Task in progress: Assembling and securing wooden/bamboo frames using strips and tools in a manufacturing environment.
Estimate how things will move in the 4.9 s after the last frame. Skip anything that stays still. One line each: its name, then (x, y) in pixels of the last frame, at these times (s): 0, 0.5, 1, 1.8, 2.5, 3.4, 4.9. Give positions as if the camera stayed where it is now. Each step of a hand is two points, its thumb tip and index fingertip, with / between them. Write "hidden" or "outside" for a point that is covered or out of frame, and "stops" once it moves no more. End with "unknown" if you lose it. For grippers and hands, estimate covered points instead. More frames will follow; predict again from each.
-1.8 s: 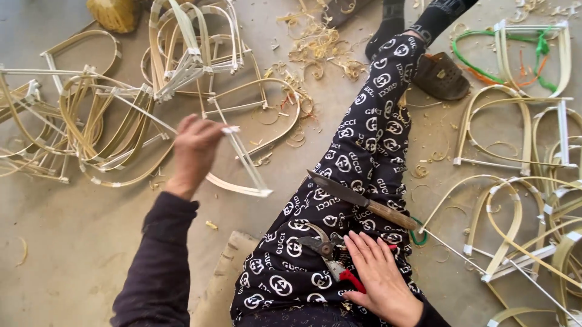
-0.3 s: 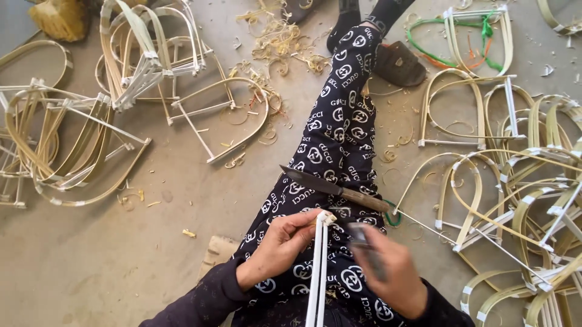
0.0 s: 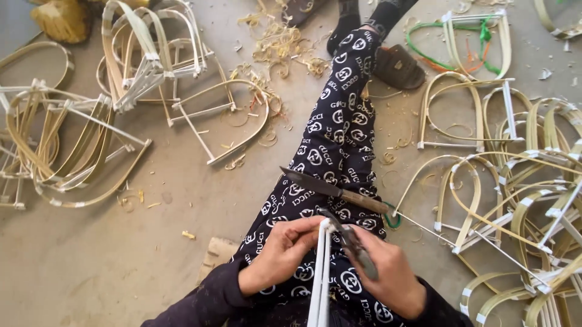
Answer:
U-shaped bamboo frame with white crossbar: (320, 274) (319, 276) (319, 279) (310, 284) (312, 285) (312, 256) (312, 196)
red-handled pruning shears: (352, 245) (361, 251) (354, 252) (344, 255) (339, 244) (355, 208) (310, 253)
left hand: (321, 234)/(333, 223) (320, 232)/(331, 220) (321, 234)/(331, 220) (318, 241)/(334, 229) (310, 237)/(324, 223) (283, 293)/(313, 261) (240, 169)/(246, 144)
right hand: (356, 244)/(358, 223) (351, 244)/(351, 220) (349, 247)/(349, 225) (344, 267)/(351, 225) (342, 246)/(339, 225) (327, 219)/(325, 220) (377, 232)/(353, 212)

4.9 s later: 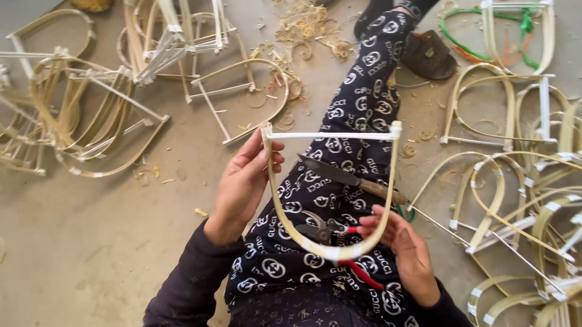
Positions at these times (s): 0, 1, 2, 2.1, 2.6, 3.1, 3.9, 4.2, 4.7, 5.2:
U-shaped bamboo frame with white crossbar: (331, 186) (536, 180) hidden hidden hidden hidden hidden hidden hidden hidden
U-shaped bamboo frame with white crossbar: (244, 100) (232, 103) (275, 234) (275, 238) (291, 183) (225, 214) (311, 266) (296, 231) (303, 202) (270, 162)
red-handled pruning shears: (338, 243) (338, 243) (338, 243) (338, 243) (338, 243) (347, 251) (423, 223) (348, 248) (342, 257) (339, 228)
left hand: (266, 151)/(273, 127) (240, 135)/(236, 123) (230, 282)/(284, 221) (214, 302)/(281, 209) (232, 287)/(261, 204) (213, 161)/(220, 142) (317, 224)/(334, 215) (273, 185)/(289, 153) (316, 231)/(327, 203) (289, 217)/(292, 207)
right hand: (401, 230)/(376, 207) (528, 231)/(509, 223) (292, 204)/(283, 172) (299, 194)/(289, 170) (330, 149)/(323, 130) (310, 259)/(300, 233) (397, 227)/(415, 200) (340, 267)/(349, 217) (355, 221)/(352, 199) (349, 248)/(350, 209)

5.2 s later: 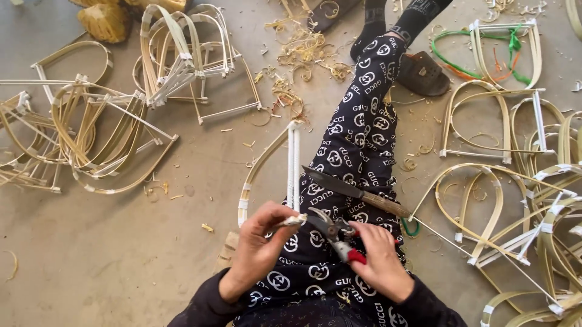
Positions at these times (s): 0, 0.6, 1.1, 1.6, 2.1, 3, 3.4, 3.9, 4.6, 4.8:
U-shaped bamboo frame with white crossbar: (275, 174) (304, 187) (271, 197) (294, 267) (302, 267) (304, 269) (305, 271) (308, 272) (310, 265) (309, 272)
red-handled pruning shears: (343, 241) (350, 252) (352, 259) (356, 265) stops
left hand: (294, 226)/(296, 217) (316, 246)/(321, 235) (276, 211)/(270, 190) (323, 213)/(331, 201) (340, 221)/(348, 212) (351, 239)/(360, 233) (348, 237)/(362, 230) (355, 237)/(368, 230) (354, 211)/(368, 209) (354, 220)/(366, 219)
right hand: (353, 261)/(353, 221) (357, 267)/(352, 230) (348, 284)/(356, 231) (347, 227)/(350, 202) (353, 228)/(361, 216) (365, 245)/(395, 245) (365, 245)/(378, 242) (370, 243)/(385, 243) (374, 223)/(374, 212) (373, 225)/(370, 217)

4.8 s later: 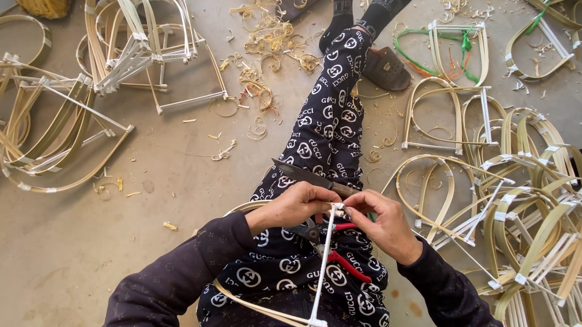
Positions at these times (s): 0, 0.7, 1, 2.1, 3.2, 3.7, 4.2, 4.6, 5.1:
U-shaped bamboo frame with white crossbar: (286, 262) (279, 274) (277, 277) (266, 267) (293, 254) (294, 259) (294, 253) (294, 257) (295, 259)
wooden-handled knife: (323, 182) (323, 182) (323, 182) (315, 172) (369, 234) (373, 233) (378, 235) (379, 242) (364, 238)
left hand: (330, 208)/(341, 206) (327, 226)/(335, 227) (327, 230)/(334, 231) (313, 216)/(327, 211) (324, 209)/(338, 203) (327, 207)/(340, 200) (318, 208)/(337, 198) (319, 214)/(339, 204) (324, 216)/(341, 206)
right hand: (349, 211)/(346, 204) (335, 227)/(336, 219) (334, 230)/(338, 225) (312, 185)/(318, 162) (361, 229)/(340, 197) (352, 231)/(346, 197) (360, 239)/(350, 208) (356, 241)/(349, 203) (347, 229)/(352, 199)

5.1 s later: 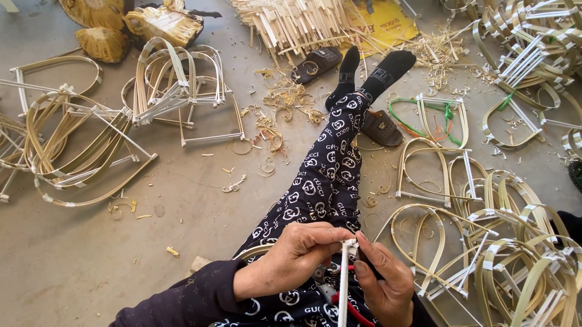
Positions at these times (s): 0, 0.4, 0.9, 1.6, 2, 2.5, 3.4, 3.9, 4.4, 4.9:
U-shaped bamboo frame with white crossbar: (311, 283) (304, 284) (288, 289) (268, 297) (267, 310) (264, 315) (289, 311) (268, 284) (250, 261) (235, 240)
wooden-handled knife: (373, 271) (378, 272) (397, 287) (436, 290) (401, 269) (374, 289) (341, 235) (346, 221) stops
green-handled scissors: hidden hidden hidden hidden hidden hidden hidden (373, 248) (373, 248) (375, 235)
left hand: (340, 245)/(355, 237) (333, 241)/(347, 234) (332, 247)/(346, 242) (331, 260)/(337, 256) (326, 274)/(333, 272) (323, 275)/(327, 267) (322, 272)/(334, 271) (303, 279)/(307, 285) (303, 285)/(309, 285) (253, 223)/(262, 215)
right hand: (357, 262)/(363, 233) (354, 273)/(351, 245) (374, 287)/(366, 244) (360, 284)/(339, 252) (368, 262)/(351, 222) (345, 288)/(331, 266) (313, 230)/(310, 207) (316, 268)/(318, 264) (314, 262)/(320, 264) (386, 241)/(385, 238)

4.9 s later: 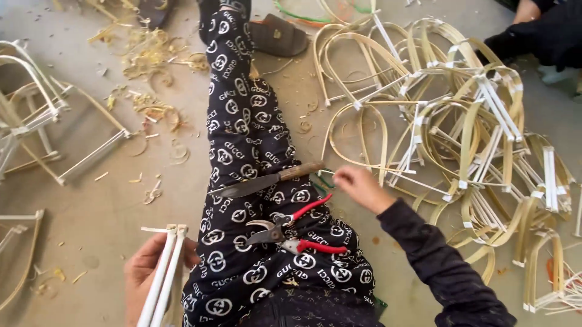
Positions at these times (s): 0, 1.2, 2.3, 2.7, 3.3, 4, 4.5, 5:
U-shaped bamboo frame with white crossbar: (164, 277) (239, 313) (205, 219) (265, 231) (218, 293) (277, 293) (209, 265) (244, 214)
red-handled pruning shears: (291, 234) (291, 234) (291, 234) (291, 234) (296, 249) (272, 258) (260, 290) (251, 292)
green-handled scissors: (326, 178) (341, 226) hidden hidden hidden hidden hidden hidden
left hand: (177, 248)/(185, 232) (274, 255)/(280, 247) (195, 265)/(186, 207) (239, 300)/(251, 257) (230, 223)/(239, 205) (259, 249)/(267, 232) (141, 243)/(145, 224) (175, 276)/(160, 220)
right hand: (337, 180)/(335, 177) (346, 260)/(339, 212) (335, 192)/(335, 173) (281, 178)/(270, 175) (292, 281)/(273, 237) (294, 260)/(274, 225) (285, 284)/(262, 239) (290, 208)/(281, 191)

